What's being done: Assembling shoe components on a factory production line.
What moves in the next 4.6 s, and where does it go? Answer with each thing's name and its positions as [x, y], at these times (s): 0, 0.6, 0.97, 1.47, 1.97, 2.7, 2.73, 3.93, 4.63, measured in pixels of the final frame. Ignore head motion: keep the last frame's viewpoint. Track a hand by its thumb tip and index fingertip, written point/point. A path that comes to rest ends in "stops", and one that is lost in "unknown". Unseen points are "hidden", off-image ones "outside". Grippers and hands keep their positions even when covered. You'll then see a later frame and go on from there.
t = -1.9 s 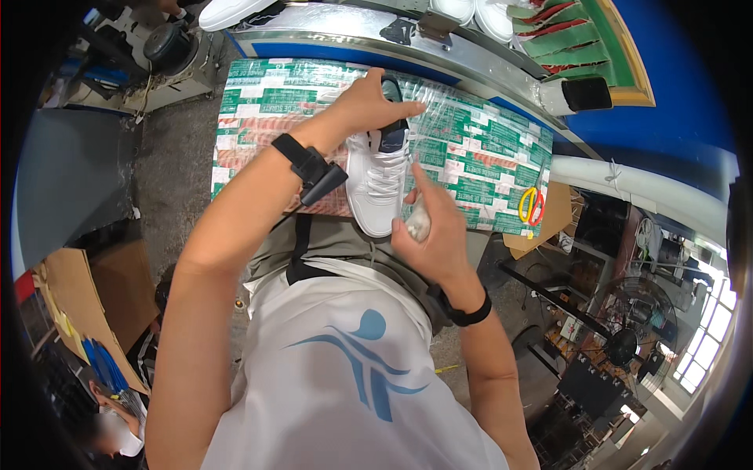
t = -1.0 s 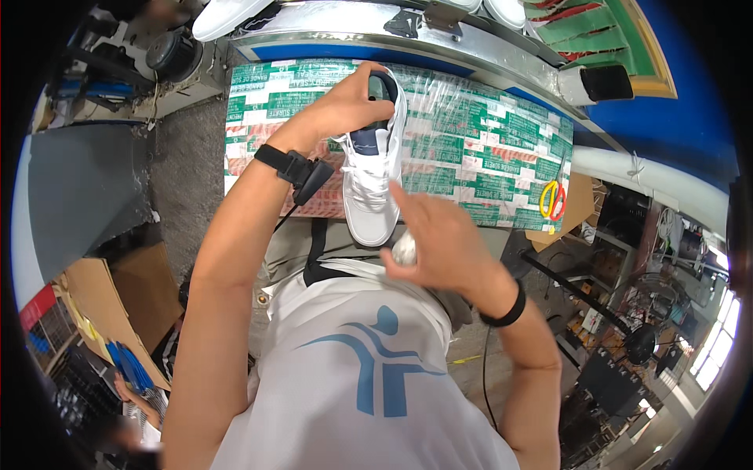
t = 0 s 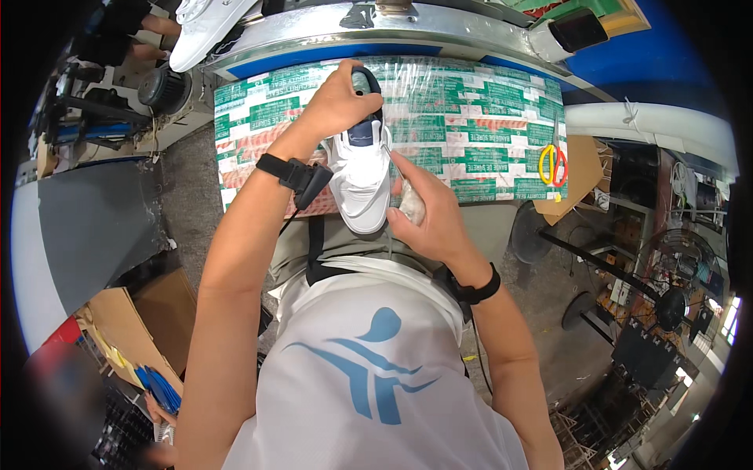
lace hook tool with white wrapped handle: [411, 202] [416, 272] [367, 221] [381, 245] [380, 251] [393, 223] [393, 227] [355, 234] [384, 246]
right hand: [388, 217]/[397, 155] [394, 284]/[402, 215] [349, 222]/[358, 159] [365, 255]/[372, 185] [356, 257]/[368, 192] [374, 231]/[388, 167] [374, 233]/[388, 169] [343, 240]/[353, 175] [370, 251]/[382, 182]

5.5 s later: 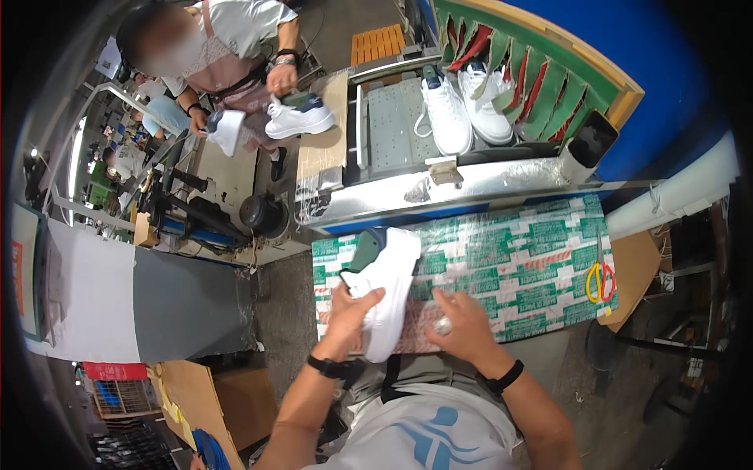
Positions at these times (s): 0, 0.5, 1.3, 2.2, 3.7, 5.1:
white sneaker on a green last: [384, 288] [332, 135] [319, 151] stops
white sneaker on a green last: [446, 113] [446, 113] [417, 117] [437, 299] [443, 295] [447, 294]
lace hook tool with white wrapped handle: [442, 324] [478, 302] [485, 307] [486, 314] [459, 336] [470, 332]
left hand: [382, 292]/[373, 277] [328, 135]/[317, 105] [411, 113]/[410, 102] [367, 274]/[374, 281] [446, 254]/[424, 224] [447, 249]/[425, 226]
right hand: [428, 330]/[439, 293] [468, 304]/[477, 287] [476, 308]/[484, 291] [473, 327]/[491, 290] [448, 338]/[451, 288] [450, 340]/[461, 294]

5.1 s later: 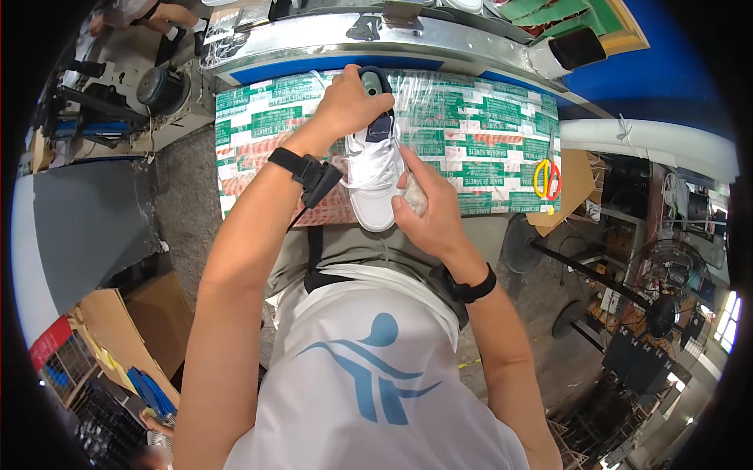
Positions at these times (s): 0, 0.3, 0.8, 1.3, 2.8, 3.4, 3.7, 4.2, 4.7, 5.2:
white sneaker on a green last: [374, 155] [373, 157] [375, 153] [374, 159] [368, 154] [367, 157] [367, 159] [335, 156] outside outside
lace hook tool with white wrapped handle: [414, 195] [409, 239] [376, 213] [403, 253] [400, 223] [393, 237] [397, 239] [367, 218] [416, 166] [405, 175]
left hand: [384, 99]/[355, 75] [386, 100]/[352, 77] [388, 102]/[348, 73] [381, 101]/[351, 71] [385, 101]/[359, 78] [382, 102]/[355, 79] [385, 105]/[363, 83] [325, 151]/[320, 138] [222, 7]/outside outside
right hand: [389, 204]/[403, 148] [391, 246]/[406, 180] [357, 218]/[375, 153] [373, 265]/[388, 197] [377, 232]/[395, 170] [374, 239]/[395, 180] [381, 242]/[396, 182] [353, 218]/[366, 202] [400, 166]/[414, 141] [396, 170]/[409, 157]

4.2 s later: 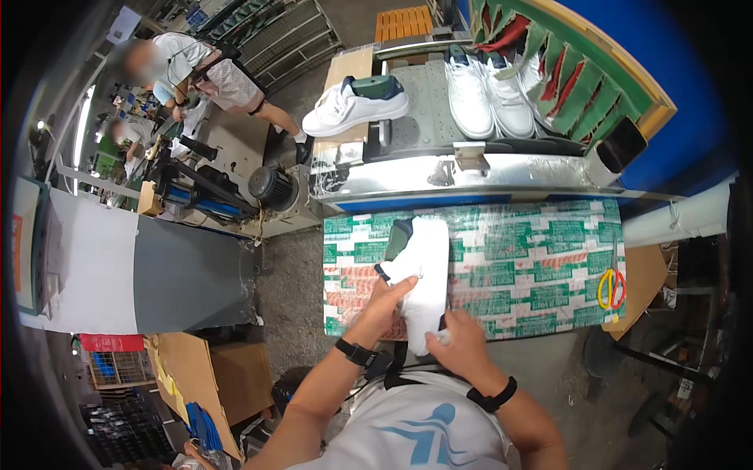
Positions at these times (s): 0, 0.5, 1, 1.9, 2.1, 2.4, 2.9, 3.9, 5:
white sneaker on a green last: [420, 280] [343, 124] [327, 137] stops
white sneaker on a green last: [468, 96] [468, 96] [458, 93] [445, 284] [451, 289] [444, 295] [445, 284] [446, 294] [445, 297]
lace hook tool with white wrapped handle: [441, 335] [488, 290] [478, 298] [512, 289] [496, 311] [459, 344] [430, 335] [474, 356] [471, 347]
left hand: [410, 278]/[407, 264] [319, 139]/[307, 110] [471, 91]/[452, 90] [449, 304]/[416, 256] [452, 297]/[421, 251] [448, 263]/[449, 241] [456, 255]/[459, 216] [465, 246]/[451, 212] [458, 247]/[443, 217]
right hand: [429, 334]/[443, 321] [475, 289]/[487, 267] [470, 294]/[482, 282] [494, 293]/[507, 270] [481, 314]/[493, 289] [440, 348]/[460, 296] [422, 331]/[439, 286] [457, 362]/[472, 310] [462, 354]/[463, 302]

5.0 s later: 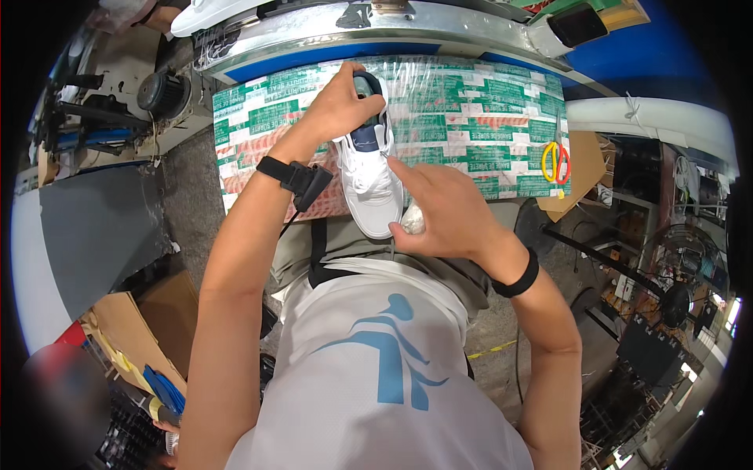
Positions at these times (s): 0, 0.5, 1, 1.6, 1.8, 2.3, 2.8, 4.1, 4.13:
lace hook tool with white wrapped handle: [412, 216] [436, 209] [424, 213] [412, 244] [421, 296] [358, 226] [378, 238] [400, 246] [400, 244]
right hand: [401, 227]/[396, 159] [427, 219]/[430, 162] [400, 229]/[407, 163] [396, 252]/[406, 187] [399, 300]/[412, 232] [348, 228]/[364, 161] [363, 241]/[380, 173] [381, 254]/[399, 191] [381, 249]/[399, 187]

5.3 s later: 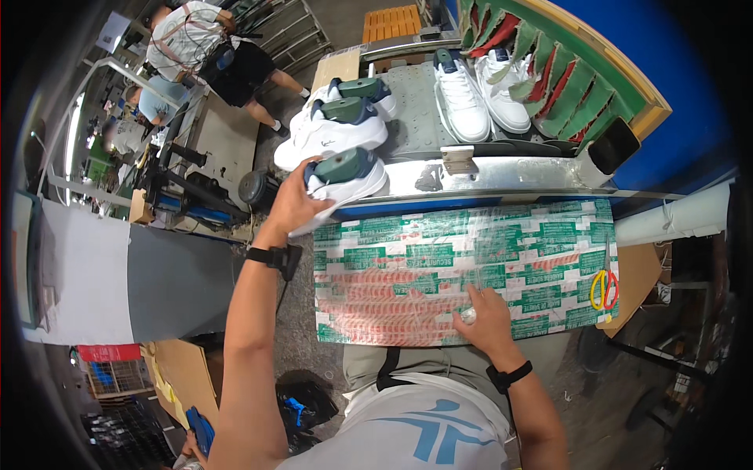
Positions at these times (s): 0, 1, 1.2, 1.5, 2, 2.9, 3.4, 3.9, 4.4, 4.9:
white sneaker on a green last: [461, 100] [446, 95] [436, 91] [441, 230] [447, 296] [450, 277] [451, 289] stops
lace hook tool with white wrapped handle: [469, 314] [457, 319] [454, 319] [479, 311] [454, 362] [428, 331] [460, 345] [465, 341] [468, 385] [490, 333]
left hand: [331, 203]/[319, 161] [455, 79]/[446, 87] [436, 74]/[442, 80] [443, 242]/[416, 204] [392, 262]/[385, 246] [462, 248]/[452, 219] [469, 243]/[449, 210] [463, 243]/[448, 216] stops
right hand: [458, 316]/[470, 288] [446, 319]/[461, 306] [444, 319]/[460, 308] [467, 311]/[479, 290] [441, 364]/[452, 324] [409, 340]/[430, 296] [438, 350]/[457, 300] [452, 342]/[461, 294] [450, 394]/[466, 340] [480, 340]/[485, 294]

